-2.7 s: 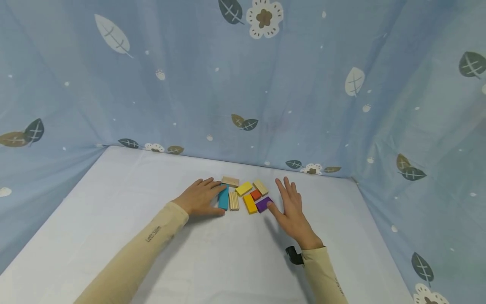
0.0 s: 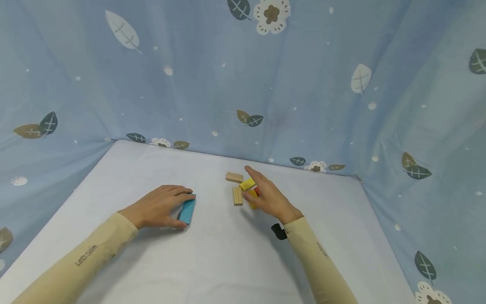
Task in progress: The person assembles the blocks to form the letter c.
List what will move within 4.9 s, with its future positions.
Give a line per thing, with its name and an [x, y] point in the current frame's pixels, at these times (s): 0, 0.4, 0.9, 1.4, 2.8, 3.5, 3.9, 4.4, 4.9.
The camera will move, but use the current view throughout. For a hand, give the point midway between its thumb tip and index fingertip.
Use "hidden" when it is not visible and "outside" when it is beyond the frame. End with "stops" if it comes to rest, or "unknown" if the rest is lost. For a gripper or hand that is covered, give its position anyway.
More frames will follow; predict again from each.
striped wooden block: [238, 197] [238, 197] [237, 197] [233, 199] [226, 203] [226, 197] [225, 189] [219, 183] [206, 188]
left hand: [187, 213] [184, 220] stops
right hand: [241, 182] [234, 193] [230, 198] [227, 201] [226, 205] [226, 199] [225, 191] [218, 185] [205, 190]

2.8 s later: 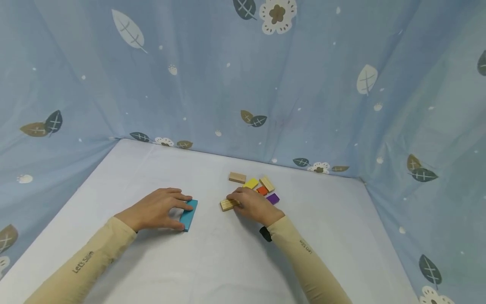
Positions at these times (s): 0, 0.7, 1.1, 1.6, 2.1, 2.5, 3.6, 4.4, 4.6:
striped wooden block: [229, 203] [229, 197] [228, 190] [222, 184] [210, 188] [205, 194] [201, 194] stops
right hand: [229, 205] [229, 200] [229, 191] [221, 185] [208, 190] [204, 194] [198, 196] stops

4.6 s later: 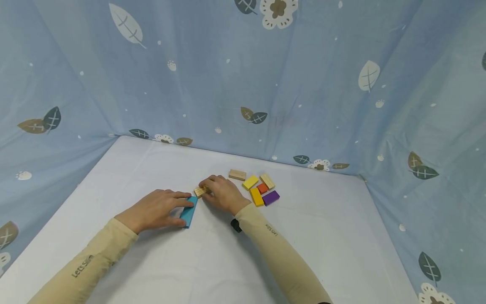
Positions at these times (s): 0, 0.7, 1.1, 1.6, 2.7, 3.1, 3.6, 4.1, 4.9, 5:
left hand: [186, 217] [187, 204] [193, 201] [196, 201] [194, 201] stops
right hand: [198, 192] [213, 188] [230, 187] [253, 187] [269, 199] [268, 201] [268, 204] [271, 205] [270, 194] [268, 192]

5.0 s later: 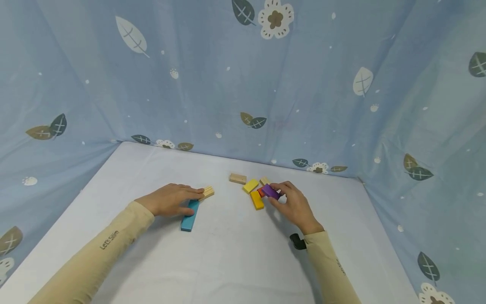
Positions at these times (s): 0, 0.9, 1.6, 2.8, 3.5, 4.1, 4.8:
purple block: [270, 193] [240, 199] [224, 208] [206, 232] [208, 236] [201, 239] [196, 242]
right hand: [268, 195] [236, 202] [219, 211] [201, 236] [206, 241] [199, 244] [195, 246]

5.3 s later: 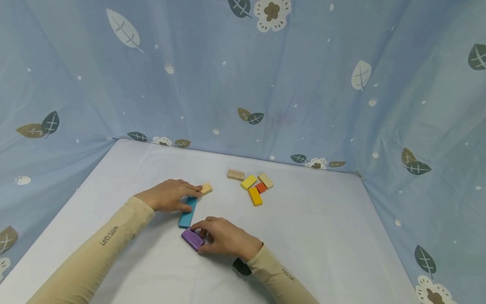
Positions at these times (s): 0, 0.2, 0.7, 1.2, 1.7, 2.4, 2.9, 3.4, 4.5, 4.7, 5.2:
right hand: [191, 244] [191, 244] [189, 245] [188, 246] [188, 245] [194, 237] [214, 208] [242, 191] [252, 196] [252, 197] [252, 203]

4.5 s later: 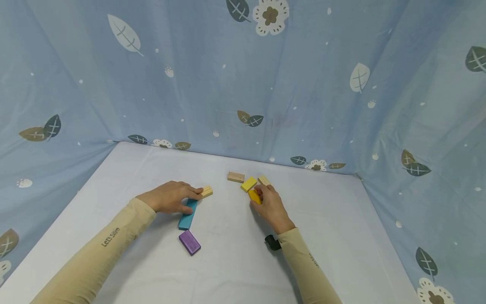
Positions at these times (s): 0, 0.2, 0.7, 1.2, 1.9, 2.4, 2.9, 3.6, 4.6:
orange-yellow block: [255, 197] [255, 198] [255, 202] [253, 201] [245, 197] [238, 194] [227, 190] [223, 191] [223, 191]
right hand: [252, 198] [252, 199] [252, 204] [251, 203] [243, 200] [235, 196] [224, 193] [220, 192] [220, 192]

